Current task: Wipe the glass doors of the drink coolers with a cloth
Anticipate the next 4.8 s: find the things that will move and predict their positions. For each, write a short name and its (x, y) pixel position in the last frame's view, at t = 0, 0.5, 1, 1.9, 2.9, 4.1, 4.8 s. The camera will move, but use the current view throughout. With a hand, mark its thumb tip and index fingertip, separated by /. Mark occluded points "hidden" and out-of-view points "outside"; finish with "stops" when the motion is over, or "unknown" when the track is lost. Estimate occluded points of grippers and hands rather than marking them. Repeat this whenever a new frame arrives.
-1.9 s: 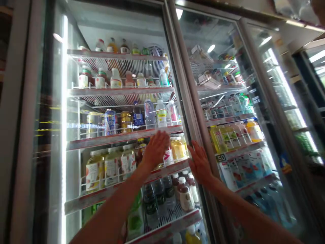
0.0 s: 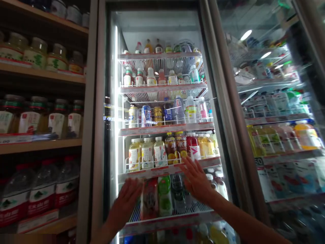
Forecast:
small beige cloth: (137, 183) (150, 173) (178, 183) (218, 162) (176, 193) (122, 186) (171, 180)
left hand: (130, 190)/(139, 183) (147, 189)/(158, 181) (170, 188)/(182, 183) (223, 183)/(230, 173) (173, 207)/(182, 199) (126, 196)/(131, 185) (141, 202)/(126, 184)
right hand: (186, 177)/(178, 165) (190, 182)/(182, 170) (208, 189)/(200, 175) (248, 197)/(244, 180) (211, 202)/(205, 186) (179, 201)/(172, 187) (175, 187)/(170, 177)

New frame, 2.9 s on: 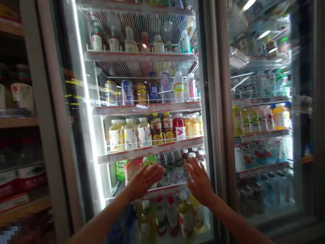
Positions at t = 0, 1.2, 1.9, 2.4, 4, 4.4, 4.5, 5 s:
small beige cloth: (158, 170) (99, 166) (152, 159) (165, 159) (171, 144) (162, 138) (182, 127) (189, 118)
left hand: (154, 182)/(164, 175) (105, 176)/(107, 165) (121, 180)/(103, 165) (137, 177)/(126, 162) (133, 164)/(122, 150) (124, 157)/(107, 142) (124, 158)/(108, 143) (114, 144)/(98, 131)
right hand: (189, 176)/(185, 163) (159, 177)/(151, 165) (157, 165)/(151, 157) (165, 167)/(160, 158) (172, 152)/(167, 144) (168, 144)/(162, 135) (182, 133)/(177, 123) (188, 124)/(184, 114)

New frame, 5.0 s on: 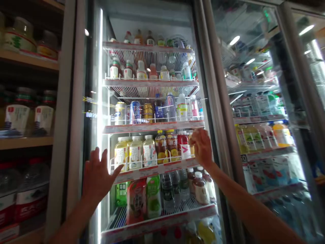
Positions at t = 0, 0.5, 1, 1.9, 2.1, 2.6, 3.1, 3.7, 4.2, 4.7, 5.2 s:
small beige cloth: (196, 137) (182, 126) (151, 120) (97, 164) (118, 146) (139, 159) (168, 143) (200, 146) (209, 184) (196, 201) (174, 182)
left hand: (122, 165)/(108, 151) (118, 157)/(99, 144) (108, 160)/(91, 146) (66, 191)/(56, 173) (85, 185)/(75, 168) (126, 175)/(118, 158) (150, 171)/(143, 154) (166, 170)/(160, 154) (171, 194)/(172, 178) (172, 214)/(175, 197) (151, 216)/(149, 199)
right hand: (194, 143)/(191, 134) (179, 131)/(175, 122) (147, 128)/(142, 119) (98, 176)/(88, 172) (115, 161)/(108, 152) (141, 167)/(132, 161) (168, 154)/(161, 146) (202, 153)/(196, 143) (211, 191)/(203, 181) (200, 206)/(189, 199) (174, 197)/(167, 189)

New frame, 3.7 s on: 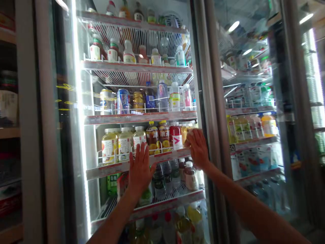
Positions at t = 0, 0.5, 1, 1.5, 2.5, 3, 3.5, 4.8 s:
small beige cloth: (190, 137) (198, 173) (185, 188) (163, 172) (114, 213) (83, 198) (90, 189) (165, 171)
left hand: (155, 161)/(149, 145) (160, 183)/(160, 168) (161, 201)/(164, 186) (139, 204)/(137, 189) (95, 227)/(89, 208) outside/(58, 225) outside/(41, 238) (129, 197)/(120, 180)
right hand: (192, 143)/(187, 133) (200, 178)/(192, 170) (187, 193)/(178, 187) (163, 186)/(156, 179) (115, 220)/(103, 216) (83, 220)/(72, 216) (87, 214)/(75, 208) (170, 177)/(162, 169)

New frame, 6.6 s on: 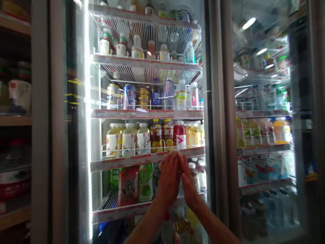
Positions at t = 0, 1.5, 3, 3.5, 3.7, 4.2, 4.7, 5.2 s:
small beige cloth: (173, 159) (115, 153) (99, 138) (108, 129) (116, 120) (106, 113) (137, 109) (184, 109)
left hand: (178, 173)/(178, 159) (123, 159)/(117, 146) (109, 146)/(101, 133) (114, 136)/(109, 123) (125, 128)/(119, 116) (115, 117)/(108, 106) (143, 117)/(139, 104) (183, 117)/(188, 107)
right hand: (180, 175)/(181, 157) (191, 156)/(192, 145) unknown

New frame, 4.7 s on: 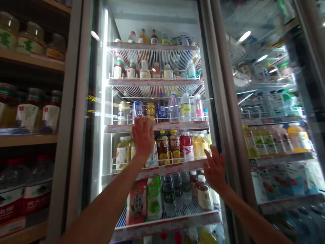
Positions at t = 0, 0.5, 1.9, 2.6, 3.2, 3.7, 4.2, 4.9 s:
small beige cloth: (146, 123) (189, 121) (169, 165) (152, 188) (130, 191) (112, 185) (121, 163) (172, 183)
left hand: (151, 130)/(148, 119) (189, 128)/(193, 118) (167, 177)/(176, 169) (148, 197)/(157, 188) (122, 199)/(132, 188) (114, 194)/(117, 182) (122, 186)/(111, 172) (146, 210)/(139, 194)
right hand: (204, 163)/(205, 151) (225, 162)/(228, 147) (195, 173)/(192, 159) (172, 181)/(165, 168) (150, 191)/(143, 180) (149, 193)/(138, 183) (112, 179)/(112, 164) (171, 195)/(166, 182)

